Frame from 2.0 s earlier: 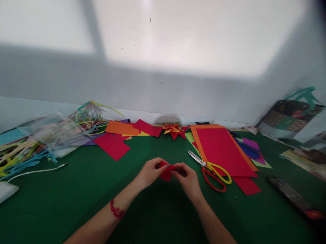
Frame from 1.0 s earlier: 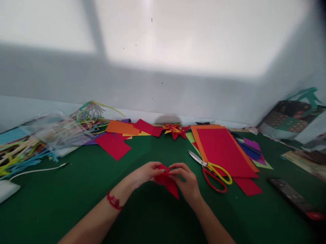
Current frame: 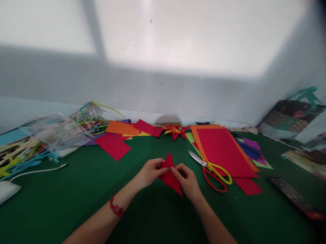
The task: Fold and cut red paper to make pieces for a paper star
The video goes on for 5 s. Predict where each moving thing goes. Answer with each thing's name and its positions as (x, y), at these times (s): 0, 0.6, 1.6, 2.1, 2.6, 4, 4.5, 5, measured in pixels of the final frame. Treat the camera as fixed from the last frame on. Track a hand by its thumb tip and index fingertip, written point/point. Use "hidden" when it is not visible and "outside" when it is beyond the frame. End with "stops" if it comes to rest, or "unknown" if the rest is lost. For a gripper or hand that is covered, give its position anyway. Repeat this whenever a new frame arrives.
folded red paper piece: (170, 175) (169, 169) (177, 163) (172, 167) (176, 168) (170, 170) (169, 175) (169, 177)
left hand: (170, 169)/(167, 170) (168, 162)/(168, 171) (182, 202)/(196, 195) unknown
right hand: (174, 169)/(175, 175) (172, 171)/(172, 173) (178, 164)/(177, 172) (175, 165)/(171, 168) unknown

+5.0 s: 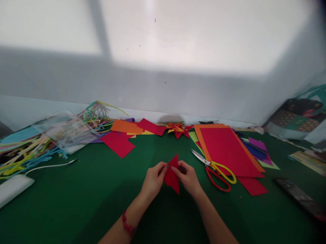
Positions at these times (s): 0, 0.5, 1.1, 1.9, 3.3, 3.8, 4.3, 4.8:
folded red paper piece: (172, 175) (179, 164) (165, 162) (169, 165) (173, 166) (175, 169) (176, 168) (177, 168)
left hand: (168, 167)/(171, 170) (160, 160)/(163, 162) (162, 160)/(162, 164) (169, 169)/(167, 167) (168, 164)/(166, 173) (169, 168)/(167, 174) (169, 166)/(171, 174) (170, 167)/(171, 173)
right hand: (174, 168)/(173, 169) (182, 162)/(182, 162) (174, 170)/(168, 167) (174, 167)/(172, 165) (174, 166)/(173, 168) (172, 167)/(175, 176) (173, 166)/(175, 174) (173, 166)/(175, 172)

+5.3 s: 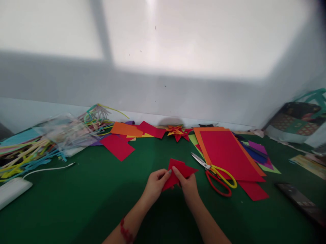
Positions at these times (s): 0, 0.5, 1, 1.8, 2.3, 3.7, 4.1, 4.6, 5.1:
folded red paper piece: (177, 173) (177, 173) (178, 173) (176, 173) (171, 172) (174, 165) (172, 167) (172, 167) (169, 162)
left hand: (171, 170)/(173, 179) (172, 171)/(176, 181) (172, 171)/(173, 182) (170, 172)/(172, 178) (167, 169)/(168, 171) (168, 169)/(173, 170) (167, 167)/(169, 172) (164, 165)/(169, 171) (166, 166)/(167, 168)
right hand: (173, 168)/(175, 177) (173, 168)/(176, 175) (174, 168)/(174, 172) (173, 168)/(174, 175) (178, 166)/(176, 167) (176, 171)/(176, 168) (173, 171)/(183, 156) (173, 171)/(174, 169) (171, 173)/(172, 174)

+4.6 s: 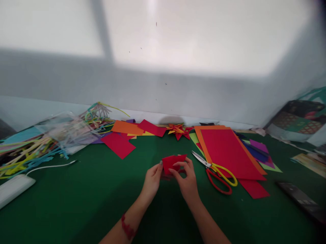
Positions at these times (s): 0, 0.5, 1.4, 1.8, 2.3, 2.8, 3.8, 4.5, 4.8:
folded red paper piece: (173, 165) (169, 160) (171, 164) (170, 164) (172, 165) (171, 165) (174, 177) (172, 173) (171, 173)
left hand: (164, 163)/(169, 168) (167, 164)/(168, 166) (166, 166)/(168, 172) (166, 165)/(168, 171) (166, 167)/(169, 175) (166, 167)/(168, 173) (170, 176)/(173, 177) (170, 170)/(170, 171) (169, 169)/(167, 171)
right hand: (174, 169)/(175, 166) (172, 170)/(173, 172) (174, 168)/(173, 170) (174, 168)/(173, 172) (173, 169)/(173, 173) (173, 170)/(172, 173) (179, 168)/(177, 165) (178, 165)/(176, 163) (176, 166)/(174, 166)

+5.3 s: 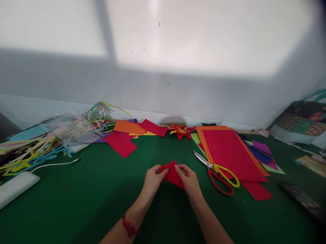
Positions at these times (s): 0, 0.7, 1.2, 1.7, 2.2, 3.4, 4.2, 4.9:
right hand: (178, 166)/(175, 167) (179, 165)/(176, 166) (178, 166)/(175, 167) (177, 167)/(175, 173) (175, 168)/(175, 175) (174, 168)/(174, 169) (178, 166)/(177, 165) (178, 166)/(178, 166)

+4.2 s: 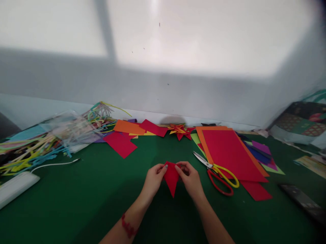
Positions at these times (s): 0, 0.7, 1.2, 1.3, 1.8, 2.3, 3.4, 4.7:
left hand: (169, 166)/(170, 167) (170, 166)/(169, 170) (171, 168)/(173, 169) (171, 168)/(173, 169) (172, 172)/(170, 174) (172, 172)/(172, 174) (173, 170)/(170, 175) (171, 171)/(170, 172)
right hand: (177, 166)/(176, 165) (178, 166)/(177, 166) (179, 166)/(178, 166) (179, 166)/(179, 166) (178, 168)/(178, 168) (179, 168)/(179, 168) (179, 167)/(180, 168) (176, 170)/(176, 172)

